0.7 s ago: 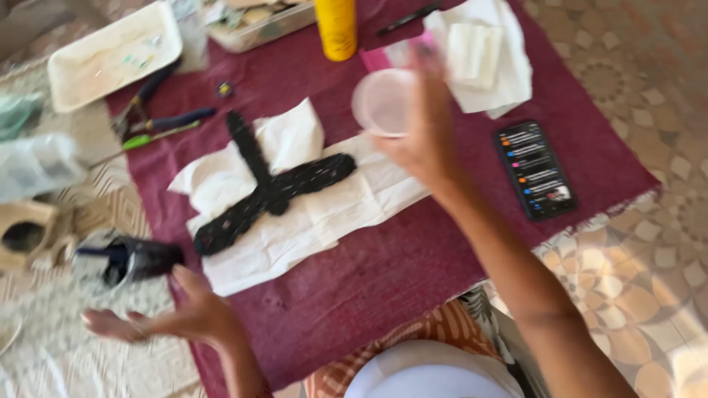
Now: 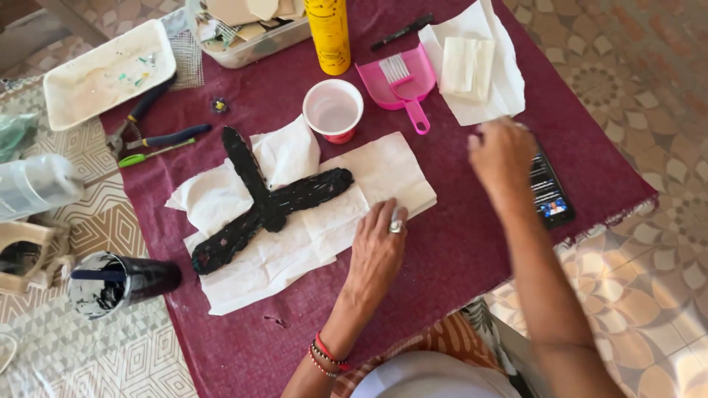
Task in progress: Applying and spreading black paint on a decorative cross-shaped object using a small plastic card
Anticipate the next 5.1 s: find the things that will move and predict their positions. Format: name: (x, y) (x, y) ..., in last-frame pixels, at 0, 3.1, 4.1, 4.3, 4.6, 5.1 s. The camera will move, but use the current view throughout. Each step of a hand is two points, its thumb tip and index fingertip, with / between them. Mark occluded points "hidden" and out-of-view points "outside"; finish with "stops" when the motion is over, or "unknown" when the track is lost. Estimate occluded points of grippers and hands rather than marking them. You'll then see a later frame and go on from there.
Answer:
white plastic card with black stripe: hidden (436, 159) (242, 223) (241, 218) (240, 243) (226, 254)
left hand: (405, 227)/(406, 209) (371, 261)/(377, 245) (364, 273)/(339, 245) (363, 271)/(338, 245) (358, 271)/(344, 253) (348, 267)/(353, 266)
right hand: (472, 134)/(479, 133) (449, 161)/(445, 153) (252, 211)/(246, 223) (254, 205)/(241, 219) (245, 246)/(246, 247) (233, 258)/(229, 260)

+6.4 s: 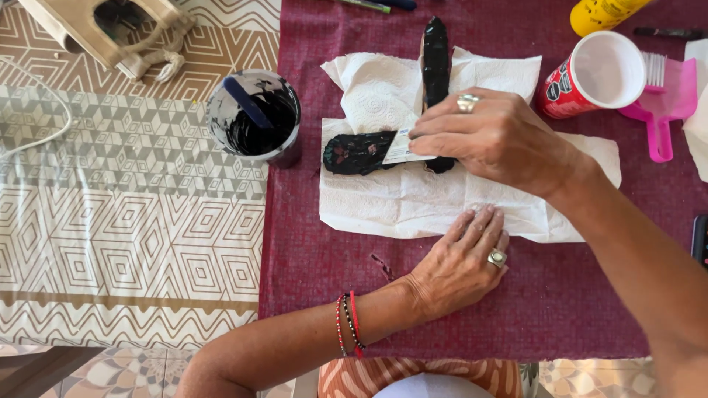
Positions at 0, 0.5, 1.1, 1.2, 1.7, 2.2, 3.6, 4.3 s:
white plastic card with black stripe: (414, 145) (442, 151) (447, 143) (448, 146) (449, 145) (452, 165) (464, 167) (456, 171)
right hand: (454, 124)/(416, 147) (458, 144)/(445, 156) (460, 141)/(446, 147) (460, 143)/(449, 151) (466, 150)/(451, 151) (465, 170)/(454, 171) (481, 180)/(465, 175) (479, 187)/(463, 177)

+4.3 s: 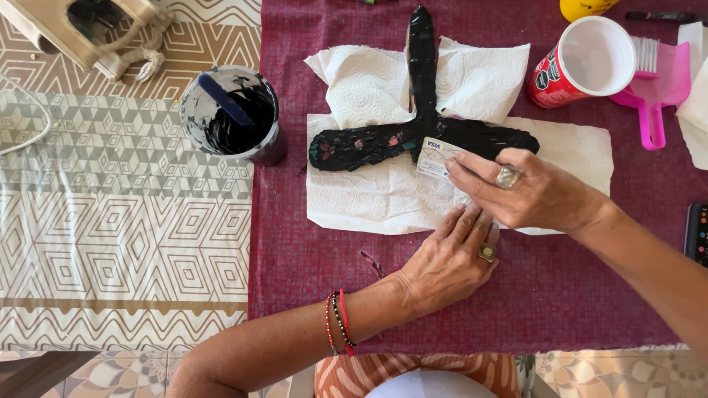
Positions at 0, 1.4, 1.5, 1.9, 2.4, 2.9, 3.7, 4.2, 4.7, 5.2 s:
white plastic card with black stripe: (446, 164) (439, 178) (441, 177) (454, 174) (446, 168) (452, 161) (459, 155) (452, 146) (438, 164) (439, 167)
left hand: (497, 250)/(495, 224) (500, 254)/(486, 242) (499, 254)/(484, 243) (494, 246)/(485, 239) (496, 249)/(493, 226) (496, 251)/(495, 226) (497, 251)/(497, 223) (491, 251)/(495, 228) (480, 253)/(482, 252) (482, 252)/(483, 251)
right hand: (469, 179)/(454, 169) (444, 188)/(433, 180) (450, 192)/(434, 183) (466, 186)/(452, 183) (475, 168)/(457, 168) (476, 177)/(459, 169) (473, 156)/(475, 149) (455, 144)/(457, 141) (441, 168)/(439, 163) (446, 168)/(444, 164)

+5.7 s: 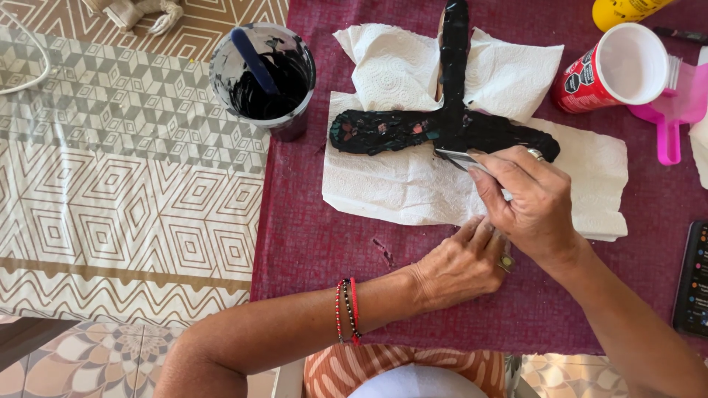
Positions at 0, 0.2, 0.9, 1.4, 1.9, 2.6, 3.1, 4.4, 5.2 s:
white plastic card with black stripe: (467, 163) (468, 161) (475, 153) (473, 162) (478, 156) (480, 151) (481, 132) (479, 142) (496, 168)
left hand: (492, 251)/(492, 251) (491, 252)/(495, 246) (501, 249)/(504, 232) (491, 251)/(496, 241) (496, 251)/(505, 234) (497, 250)/(506, 232) (497, 249)/(503, 235) (497, 252)/(507, 238) (502, 253)/(509, 238)
right hand: (473, 164)/(473, 158) (472, 161)/(474, 156) (483, 147)/(489, 143) (471, 154)/(470, 148) (484, 149)/(482, 135) (485, 145)/(486, 137) (488, 120)/(491, 125) (500, 137)/(492, 145) (531, 175)/(504, 178)

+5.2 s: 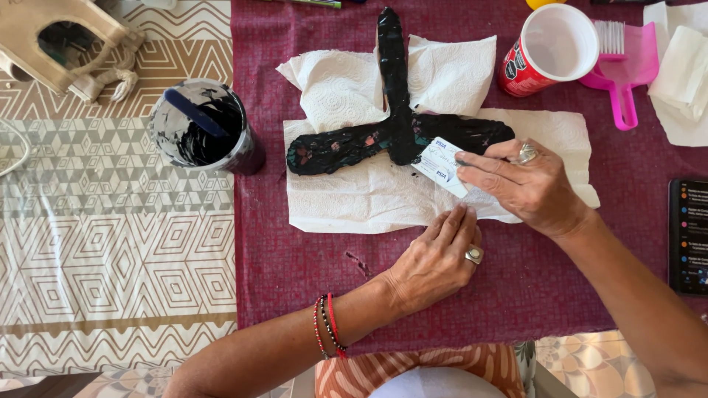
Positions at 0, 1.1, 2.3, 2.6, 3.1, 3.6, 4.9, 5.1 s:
white plastic card with black stripe: (445, 167) (453, 167) (465, 129) (460, 120) (469, 129) (460, 138) (468, 146) (481, 148)
right hand: (477, 168)/(454, 174) (473, 163)/(467, 163) (481, 131)/(485, 126) (479, 126)/(488, 116) (482, 137)/(505, 130) (479, 147)/(492, 131) (484, 156)/(498, 154) (499, 156)/(510, 154)

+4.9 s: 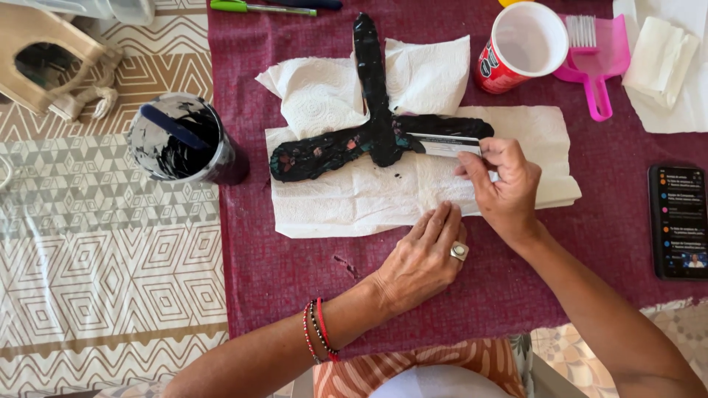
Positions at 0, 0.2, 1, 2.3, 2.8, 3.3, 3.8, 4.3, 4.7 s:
white plastic card with black stripe: (447, 145) (460, 146) (457, 159) (465, 134) (468, 146) (478, 150) (476, 157) (466, 167) (460, 166)
right hand: (463, 154)/(477, 151) (477, 153)/(488, 150) (469, 170)/(490, 171) (475, 148)/(494, 129) (478, 156)/(498, 138) (488, 159)/(509, 152) (487, 168)/(508, 166) (473, 180)/(498, 177) (468, 178)/(485, 179)

